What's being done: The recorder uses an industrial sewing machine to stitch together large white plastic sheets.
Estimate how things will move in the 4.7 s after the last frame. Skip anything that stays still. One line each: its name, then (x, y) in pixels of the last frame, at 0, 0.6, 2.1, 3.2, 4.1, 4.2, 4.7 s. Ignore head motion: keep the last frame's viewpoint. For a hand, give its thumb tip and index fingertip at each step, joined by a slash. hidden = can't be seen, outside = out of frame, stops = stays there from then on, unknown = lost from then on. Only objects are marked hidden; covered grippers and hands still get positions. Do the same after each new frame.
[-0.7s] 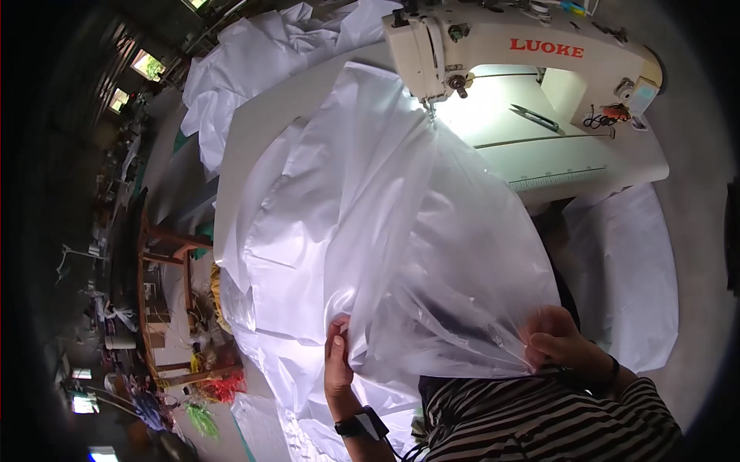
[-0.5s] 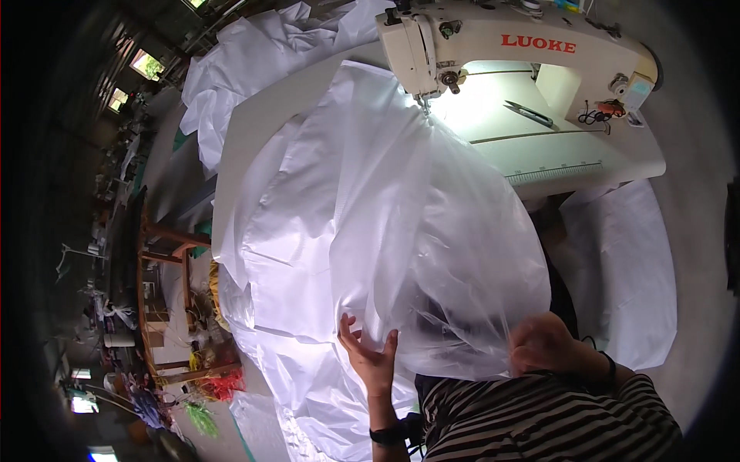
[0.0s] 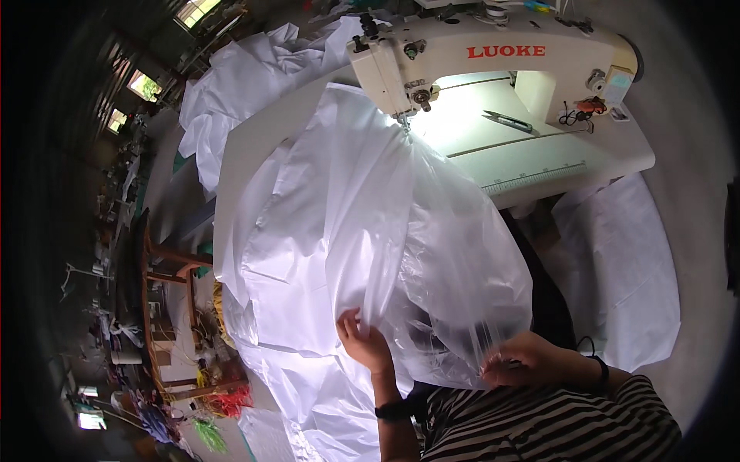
large white translucent plastic sheet: (358, 263) (363, 265) (386, 296) (345, 253) (339, 224) (342, 220) (345, 222)
left hand: (363, 329)/(358, 314) (410, 408)/(408, 395) (437, 382)/(440, 376) (457, 383)/(461, 380) (449, 260)/(452, 261) (479, 288)/(489, 276) (483, 315)/(492, 298)
right hand: (488, 384)/(484, 373) (486, 398)/(492, 387) (501, 416)/(494, 412) (437, 243)/(432, 236) (426, 188)/(418, 155) (435, 199)/(428, 166) (447, 246)/(440, 210)

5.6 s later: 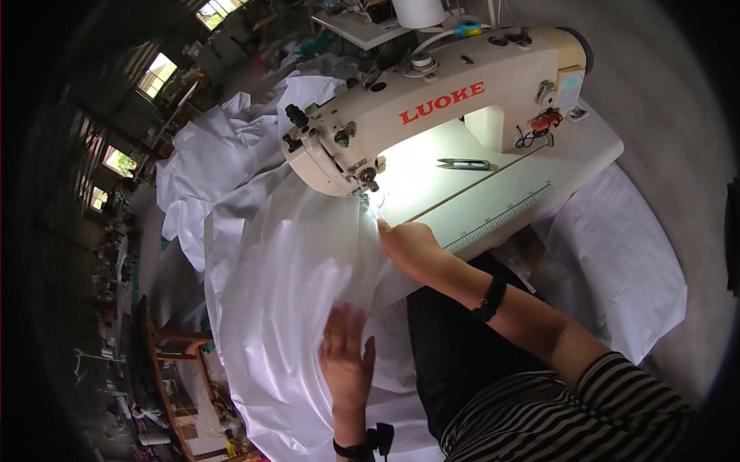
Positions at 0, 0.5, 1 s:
left hand: (361, 341)/(364, 324) (348, 330)/(354, 324) (329, 335)/(319, 315)
right hand: (397, 247)/(386, 220) (400, 328)/(403, 323) (438, 387)/(444, 382)

